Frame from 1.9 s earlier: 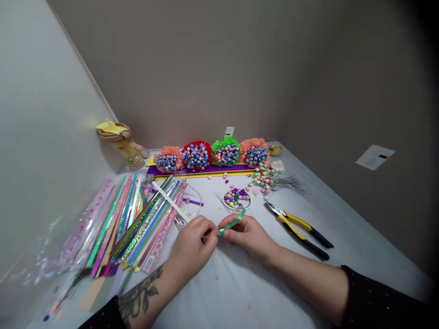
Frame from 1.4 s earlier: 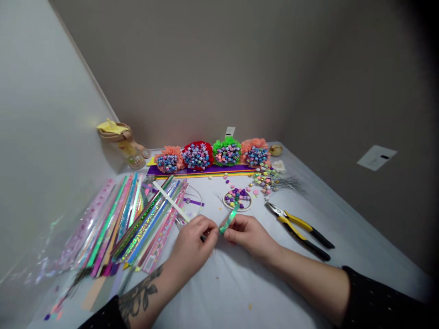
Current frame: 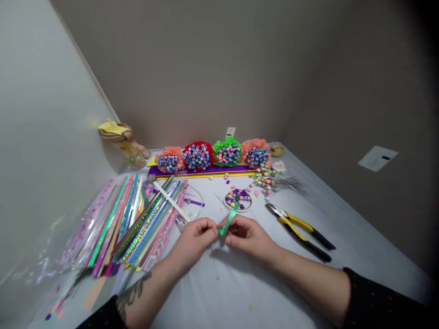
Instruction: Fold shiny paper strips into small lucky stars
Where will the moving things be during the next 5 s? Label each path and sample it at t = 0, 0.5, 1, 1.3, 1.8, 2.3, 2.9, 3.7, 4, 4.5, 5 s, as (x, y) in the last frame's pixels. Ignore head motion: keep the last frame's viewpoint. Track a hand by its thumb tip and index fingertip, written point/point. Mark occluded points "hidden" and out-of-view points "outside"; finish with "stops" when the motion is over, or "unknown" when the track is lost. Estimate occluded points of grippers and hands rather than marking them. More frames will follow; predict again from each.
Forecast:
right hand: (225, 240)/(222, 230) (224, 238)/(224, 234) (223, 233)/(229, 236) (224, 235)/(228, 237) (225, 231)/(226, 234) (225, 234)/(226, 236) (226, 233)/(226, 236) (225, 226)/(228, 233) (226, 225)/(226, 229) (226, 233)/(228, 235) (224, 235)/(225, 234)

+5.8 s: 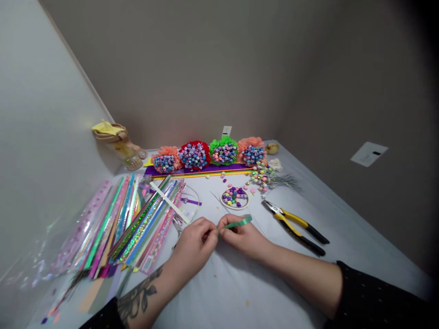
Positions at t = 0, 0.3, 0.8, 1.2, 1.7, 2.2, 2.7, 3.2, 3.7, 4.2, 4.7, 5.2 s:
shiny green paper strip: (236, 224) (231, 215) (222, 217) stops
right hand: (220, 231)/(222, 233) (221, 221)/(226, 228) (219, 228)/(229, 235) (222, 234)/(227, 238) (219, 236)/(225, 237) (222, 231)/(226, 234) (223, 224)/(229, 230) (220, 232)/(227, 236) (222, 228)/(230, 233) (222, 224)/(229, 231) (221, 230)/(227, 235) (221, 228)/(227, 234)

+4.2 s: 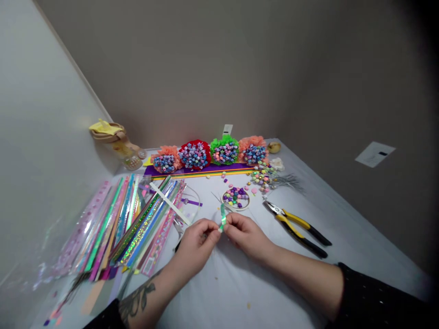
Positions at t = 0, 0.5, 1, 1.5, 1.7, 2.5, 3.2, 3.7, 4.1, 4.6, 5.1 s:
shiny green paper strip: (224, 218) (221, 221) (221, 221) (220, 223) (216, 225) (218, 232) (220, 230) (220, 231) (222, 231) (221, 231) (217, 230)
left hand: (218, 231)/(220, 235) (221, 233)/(218, 239) (218, 235)/(219, 238) (215, 234)/(218, 238) (216, 235)/(221, 237) (216, 232)/(218, 229) (216, 230)/(218, 236) (215, 233)/(219, 240) (216, 235)/(220, 242) (218, 236)/(221, 245) (216, 237)/(219, 236)

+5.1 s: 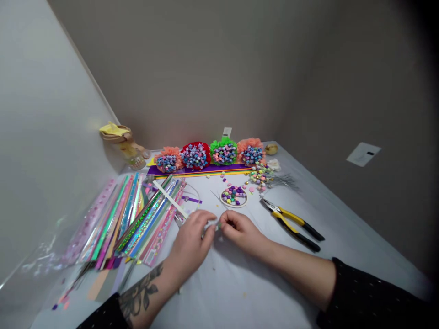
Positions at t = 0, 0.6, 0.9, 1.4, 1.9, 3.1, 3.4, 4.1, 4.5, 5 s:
shiny green paper strip: (215, 223) (202, 258) (226, 247) (237, 237) (219, 227) (219, 224) (219, 222) (220, 226) (206, 218) (206, 219)

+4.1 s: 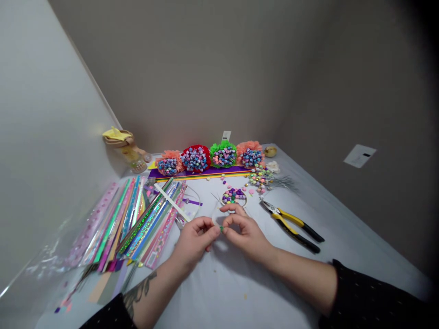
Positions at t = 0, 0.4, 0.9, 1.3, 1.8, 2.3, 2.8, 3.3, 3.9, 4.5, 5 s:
shiny green paper strip: (221, 228) (207, 220) (207, 221) (214, 223) (207, 237) (232, 252) (221, 228) (220, 227) (223, 227) (216, 221) (213, 225)
left hand: (220, 227)/(215, 233) (218, 225)/(211, 233) (217, 225)/(211, 233) (219, 227)/(217, 233) (220, 229)/(218, 237) (217, 233)/(219, 239) (216, 229)/(221, 225) (216, 230)/(221, 227) (219, 228)/(219, 236) stops

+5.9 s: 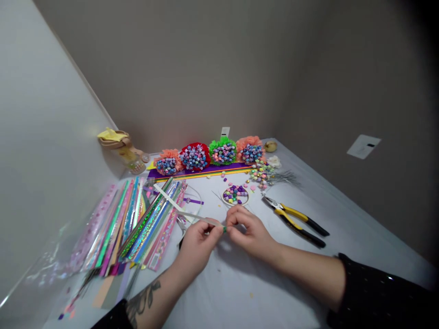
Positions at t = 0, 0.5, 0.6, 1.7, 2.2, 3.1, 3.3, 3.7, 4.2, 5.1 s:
shiny green paper strip: (211, 222) (223, 260) (238, 258) (222, 227) (222, 228) (225, 222) (223, 224) (217, 224) (215, 224) (214, 231)
left hand: (222, 227)/(224, 233) (221, 228)/(222, 235) (222, 228)/(222, 236) (219, 229)/(226, 223) (218, 230)/(224, 228) (221, 226)/(220, 231) (222, 228)/(222, 232) (223, 228)/(218, 235) (222, 227)/(216, 236) (221, 230)/(220, 237)
right hand: (230, 228)/(230, 233) (231, 231)/(231, 235) (231, 231)/(231, 235) (225, 228)/(228, 234) (222, 228)/(227, 233) (226, 225)/(231, 223) (228, 227)/(230, 229) (227, 230)/(229, 232) (228, 229)/(224, 228) (228, 230)/(230, 235)

